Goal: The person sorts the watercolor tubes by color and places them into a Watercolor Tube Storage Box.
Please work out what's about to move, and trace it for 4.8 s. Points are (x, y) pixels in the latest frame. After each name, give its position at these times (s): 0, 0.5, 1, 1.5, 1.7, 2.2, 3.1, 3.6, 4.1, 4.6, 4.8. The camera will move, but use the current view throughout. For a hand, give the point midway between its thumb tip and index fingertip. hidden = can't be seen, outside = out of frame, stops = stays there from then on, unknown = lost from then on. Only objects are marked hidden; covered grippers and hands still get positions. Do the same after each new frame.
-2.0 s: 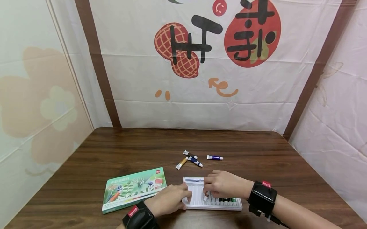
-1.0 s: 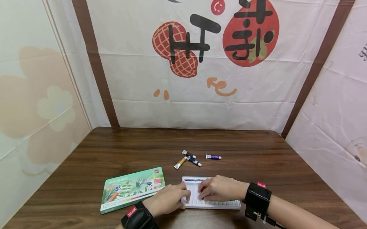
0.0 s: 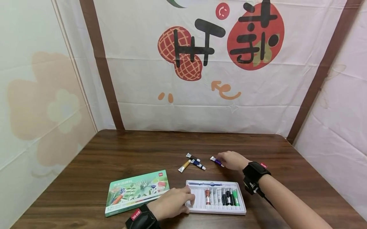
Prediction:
violet paint tube: (217, 162) (219, 164) (205, 188) hidden hidden hidden (203, 198) stops
dark blue paint tube: (198, 165) (198, 165) (198, 165) (198, 165) (198, 165) (198, 165) (199, 165) (202, 166) (203, 187) (202, 198) (201, 199)
right hand: (211, 160) (210, 166) (197, 187) (194, 201) (194, 202) (193, 203) (191, 165) (194, 167) (195, 187) (193, 196) (192, 197)

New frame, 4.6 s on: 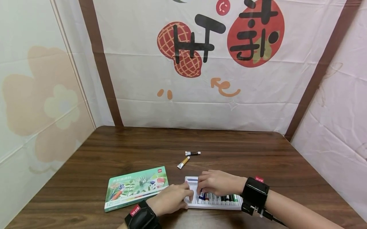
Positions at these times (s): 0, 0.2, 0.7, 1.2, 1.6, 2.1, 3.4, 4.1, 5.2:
dark brown paint tube: (193, 153) (193, 153) (193, 153) (193, 153) (193, 153) (193, 153) (199, 153) (201, 153) (197, 187)
left hand: (182, 205) (182, 205) (183, 204) (183, 204) (182, 204) (182, 205) (182, 205) (182, 207) (181, 195)
right hand: (192, 193) (191, 193) (189, 194) (189, 197) (189, 196) (187, 150) (191, 154) (192, 153) (188, 186)

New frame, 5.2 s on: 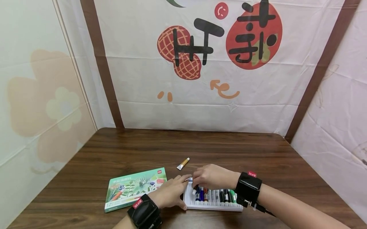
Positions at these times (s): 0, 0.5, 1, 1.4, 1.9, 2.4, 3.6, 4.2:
dark brown paint tube: (196, 188) (195, 196) stops
ochre yellow paint tube: (183, 163) (183, 163) (183, 163) (183, 163) (183, 163) (184, 163) (194, 164) (195, 168)
right hand: (188, 186) (185, 196) (184, 199) (185, 197) (186, 186) (178, 164) (187, 164) (186, 170)

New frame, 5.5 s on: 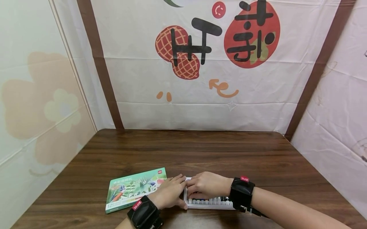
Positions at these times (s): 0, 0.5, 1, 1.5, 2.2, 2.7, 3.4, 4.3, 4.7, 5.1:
red-orange paint tube: (206, 194) (206, 194) (206, 194) (206, 194) (206, 194) (220, 178) (223, 179) (212, 181) stops
violet paint tube: (202, 194) (202, 194) (202, 194) (202, 194) (202, 194) (216, 178) (219, 179) hidden hidden hidden
dark blue paint tube: (197, 193) (197, 193) (197, 193) (197, 193) (197, 193) (212, 177) (215, 177) hidden hidden hidden
dark brown paint tube: (193, 194) (193, 194) (193, 194) (193, 194) (193, 194) (208, 177) (212, 178) hidden hidden hidden
ochre yellow paint tube: hidden hidden hidden hidden (190, 194) (205, 177) (208, 178) hidden hidden hidden
white plastic paint tray: (213, 194) (213, 194) (213, 194) (213, 194) (213, 194) (227, 181) (230, 180) (219, 181) stops
green illustrated box sleeve: (138, 189) (138, 189) (138, 189) (138, 189) (138, 189) (153, 180) (176, 178) (183, 180) stops
left hand: (181, 194) (181, 193) (181, 194) (181, 193) (124, 188) (135, 184) (158, 178) (164, 179) (158, 178) (152, 178)
right hand: (182, 196) (183, 198) (182, 197) (183, 197) (212, 192) (225, 180) (229, 179) (219, 180) (227, 179) (235, 180)

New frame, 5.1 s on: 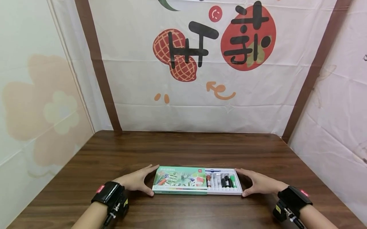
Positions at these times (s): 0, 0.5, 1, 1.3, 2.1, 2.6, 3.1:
white plastic paint tray: (215, 182) (214, 182) (211, 182) (208, 182) (205, 182) stops
green illustrated box sleeve: (181, 181) (182, 180) (185, 181) (185, 181) (188, 181) (190, 181) (192, 181)
right hand: (231, 181) (229, 180) (225, 181) (222, 181) unknown

